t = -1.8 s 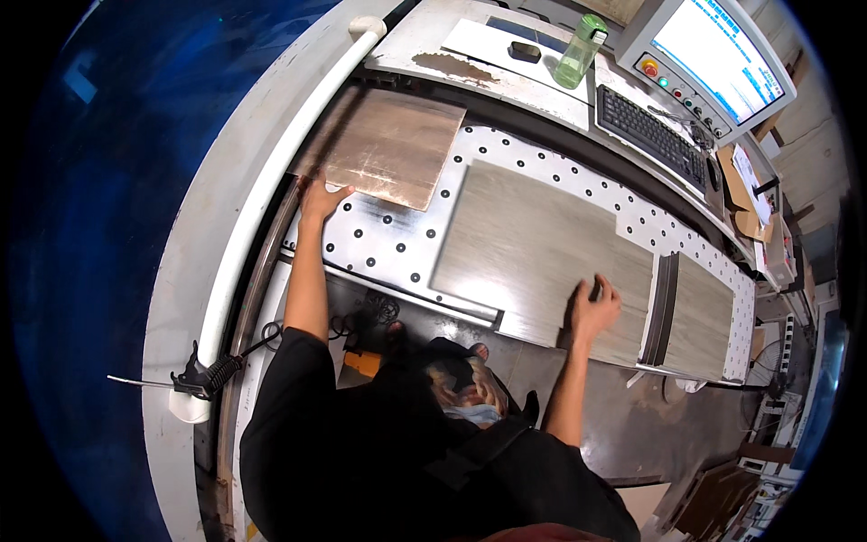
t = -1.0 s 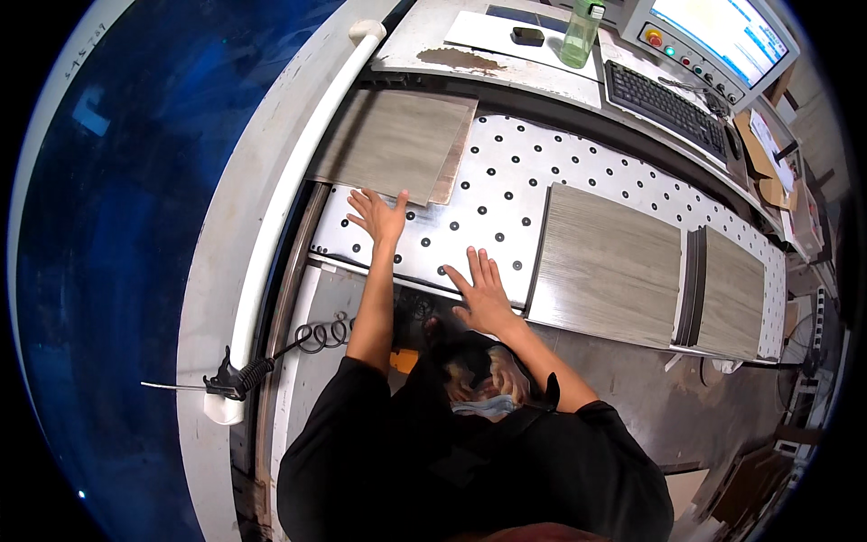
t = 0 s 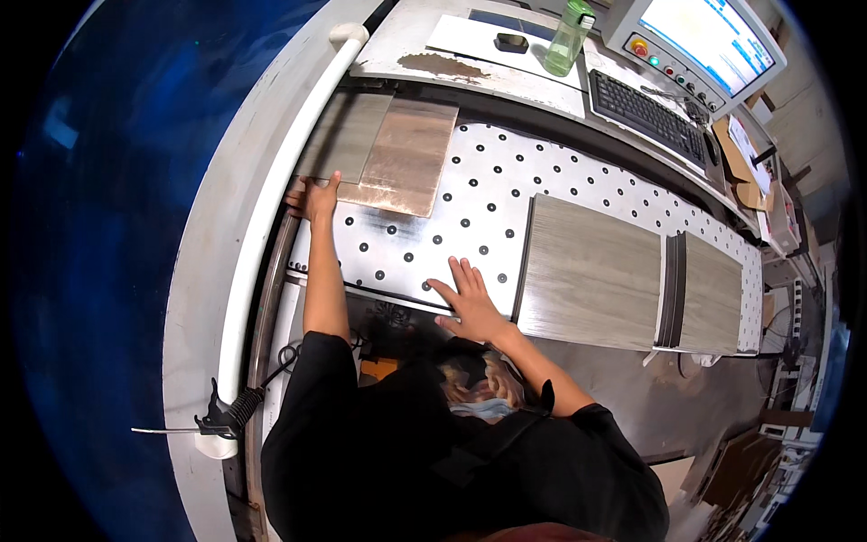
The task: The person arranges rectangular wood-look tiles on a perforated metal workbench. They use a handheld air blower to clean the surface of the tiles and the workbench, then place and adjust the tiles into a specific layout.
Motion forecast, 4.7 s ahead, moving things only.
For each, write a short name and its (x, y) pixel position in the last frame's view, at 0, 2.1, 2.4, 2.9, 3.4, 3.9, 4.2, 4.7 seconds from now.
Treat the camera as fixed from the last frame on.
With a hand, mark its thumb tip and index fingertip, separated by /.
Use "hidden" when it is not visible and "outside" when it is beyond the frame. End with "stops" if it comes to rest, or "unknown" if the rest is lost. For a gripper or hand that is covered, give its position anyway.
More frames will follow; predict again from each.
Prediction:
left hand: (338, 174)/(300, 177) (330, 184)/(297, 184) (334, 181)/(301, 181) (336, 175)/(302, 174) (338, 181)/(312, 171) (362, 240)/(345, 221) stops
right hand: (440, 318)/(434, 280) (350, 218)/(364, 176) (352, 217)/(366, 175) (375, 239)/(370, 215) (391, 272)/(386, 244) stops

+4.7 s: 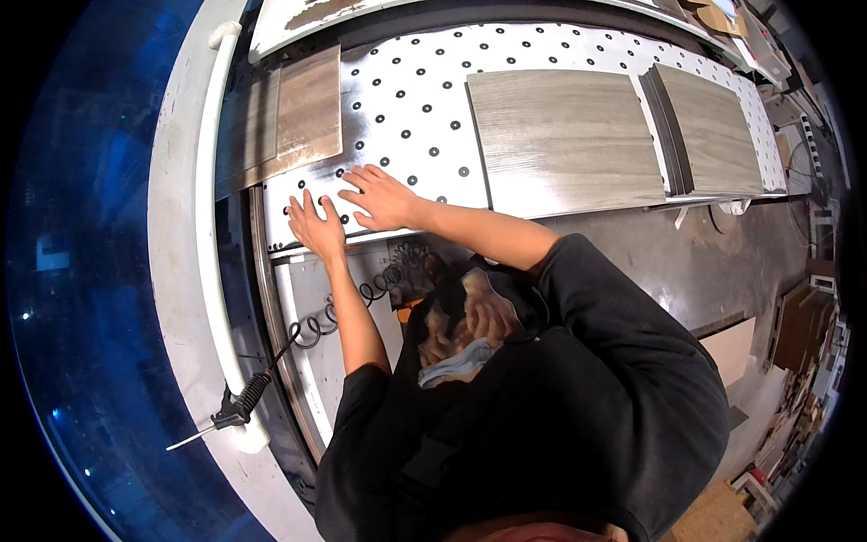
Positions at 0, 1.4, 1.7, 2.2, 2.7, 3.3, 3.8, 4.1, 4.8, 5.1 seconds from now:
left hand: (325, 197)/(305, 191) (412, 282)/(382, 224) (415, 296)/(382, 220) (464, 301)/(465, 175) (496, 250)/(506, 162) (546, 219)/(562, 175) (525, 198)/(545, 172) (535, 238)/(546, 183) (508, 244)/(511, 209) (435, 271)/(384, 234)
right hand: (357, 213)/(343, 191) (283, 326)/(287, 309) (291, 335)/(286, 321) (275, 368)/(266, 362) (284, 378)/(270, 372) (263, 343)/(255, 337) (256, 331)/(247, 320) (243, 315)/(237, 303) (229, 14)/(262, 23) outside

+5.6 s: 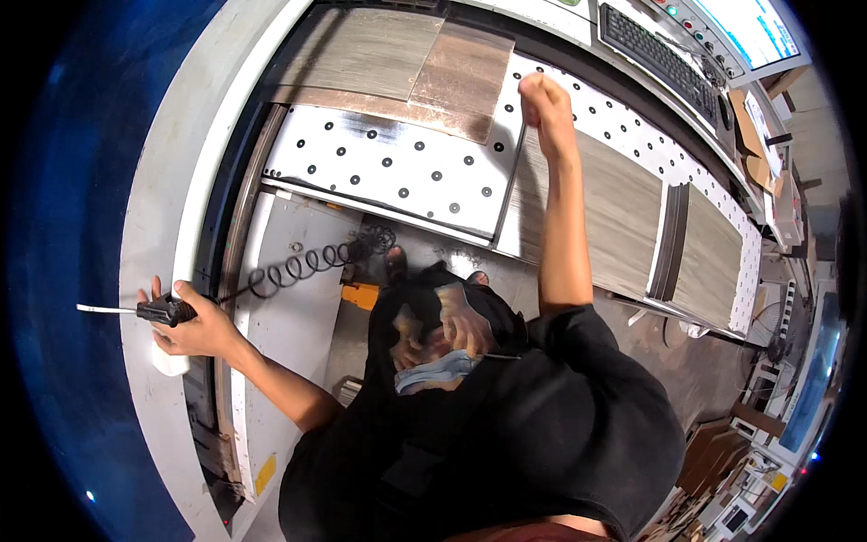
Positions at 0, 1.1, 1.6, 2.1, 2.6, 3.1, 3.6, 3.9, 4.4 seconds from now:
black air blow gun: (163, 312) (493, 217) (469, 183) (435, 271) (265, 187) (311, 104) (146, 230) (163, 328) (180, 331)
grey wood-look tile: (359, 54) (366, 58) (385, 109) stops
left hand: (182, 275)/(148, 291) (400, 97)/(383, 74) (478, 199)/(472, 164) (449, 292)/(431, 295) (284, 187)/(276, 200) (327, 99)/(319, 122) (167, 221)/(172, 220) (165, 305)/(152, 314) (306, 142)/(281, 120)
right hand: (519, 83)/(521, 95) (483, 260)/(469, 250) (448, 223)/(472, 177) (582, 157)/(574, 152) (435, 163)/(452, 132) (435, 164)/(451, 132) (433, 167)/(448, 134) (438, 165)/(453, 132) (425, 203)/(450, 161)

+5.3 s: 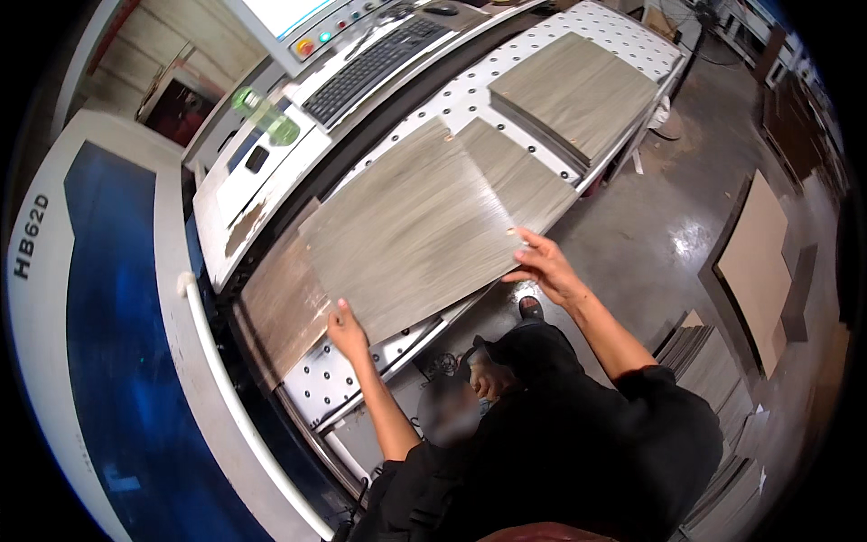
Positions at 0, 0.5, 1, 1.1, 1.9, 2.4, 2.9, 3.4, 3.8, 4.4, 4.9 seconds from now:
grey wood-look tile: (409, 230) (560, 139) (574, 89) stops
grey wood-look tile: (522, 176) (522, 176) (522, 176) (522, 176) (495, 194) (451, 227) (307, 309) (278, 315) (268, 326) (269, 327) (264, 338)
left hand: (342, 300)/(348, 323) (520, 204)/(502, 200) (413, 276)/(398, 266) (386, 290)/(370, 281) (332, 318)/(303, 336) (314, 340)/(286, 353) (316, 368)/(299, 390) (308, 328)/(288, 357) (291, 342)/(276, 361) (290, 344)/(268, 366) (292, 355)/(276, 375)
right hand: (516, 253)/(505, 233) (629, 152)/(636, 150) (599, 128)/(631, 131) (597, 123)/(630, 127) (533, 179)/(537, 158) (480, 208)/(480, 188) (391, 316)/(381, 303) unknown

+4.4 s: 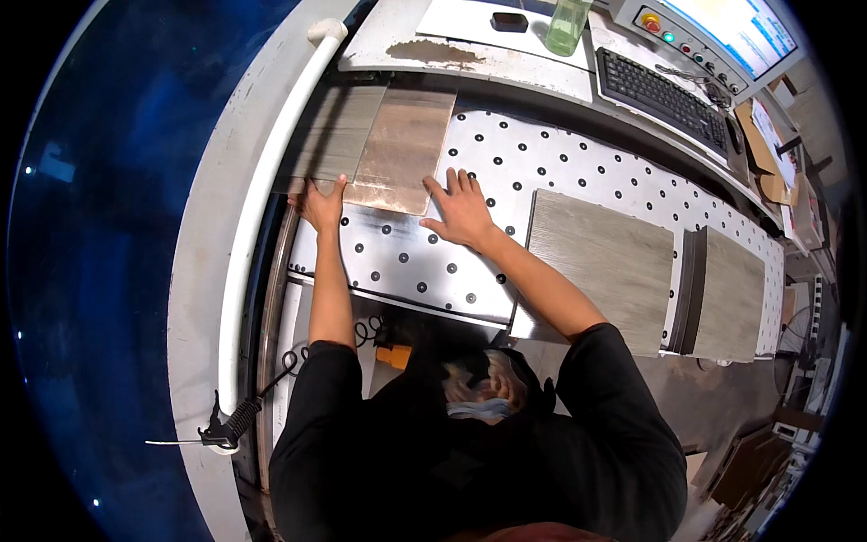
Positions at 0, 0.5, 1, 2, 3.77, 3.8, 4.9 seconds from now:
black air blow gun: (221, 432) (221, 432) (221, 432) hidden (230, 401) (254, 408) (467, 504)
left hand: (347, 177)/(303, 169) (335, 185)/(300, 182) (341, 184)/(304, 182) (340, 172)/(309, 167) (230, 408)/(211, 375) (253, 422)/(243, 376) (442, 539)/(492, 531)
right hand: (426, 219)/(431, 179) (396, 223)/(399, 189) (348, 221)/(354, 180) (367, 258)/(361, 230) (508, 251)/(502, 242) (525, 249)/(520, 241) (562, 246)/(556, 241)

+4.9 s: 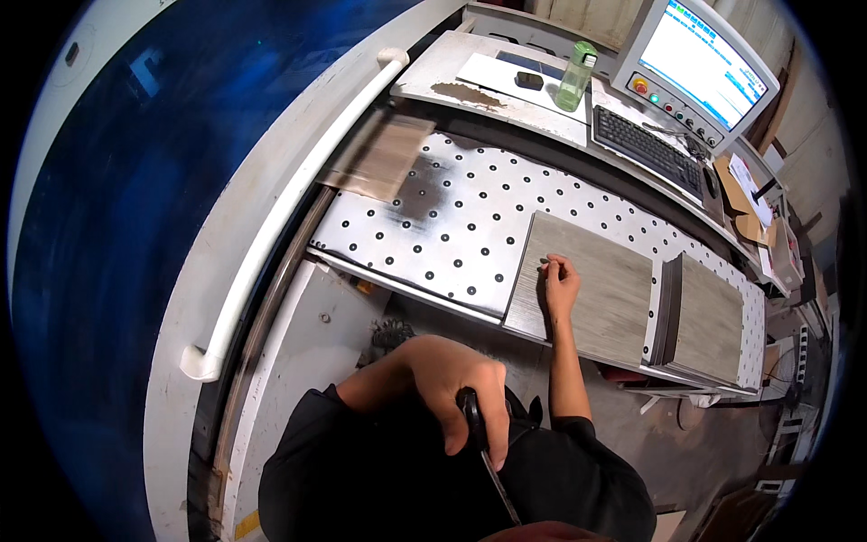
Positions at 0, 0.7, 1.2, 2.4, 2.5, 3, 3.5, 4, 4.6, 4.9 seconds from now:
black air blow gun: (471, 413) (459, 361) (508, 304) (640, 349) (649, 359) (497, 329) (526, 289) (489, 324) (453, 282) (350, 274)
grey wood-look tile: (352, 146) (352, 146) (352, 146) (352, 146) (352, 146) (352, 146) (352, 146) (402, 149) (421, 204) (421, 204)
left hand: (441, 458)/(494, 461) (468, 387)/(485, 381) (527, 326)/(519, 272) (460, 260)/(460, 248) (458, 261)/(458, 249) (476, 268)/(485, 255) (412, 209)/(398, 189) (413, 189)/(405, 171) (458, 297)/(452, 272) (360, 274)/(365, 278)
right hand: (553, 261)/(548, 258) (557, 271)/(550, 265) (482, 318)/(504, 289) (620, 348)/(622, 356) (630, 356)/(629, 365) (494, 342)/(505, 352) (512, 300)/(517, 322) (482, 334)/(493, 347) (453, 301)/(466, 281) (429, 320)/(424, 283)

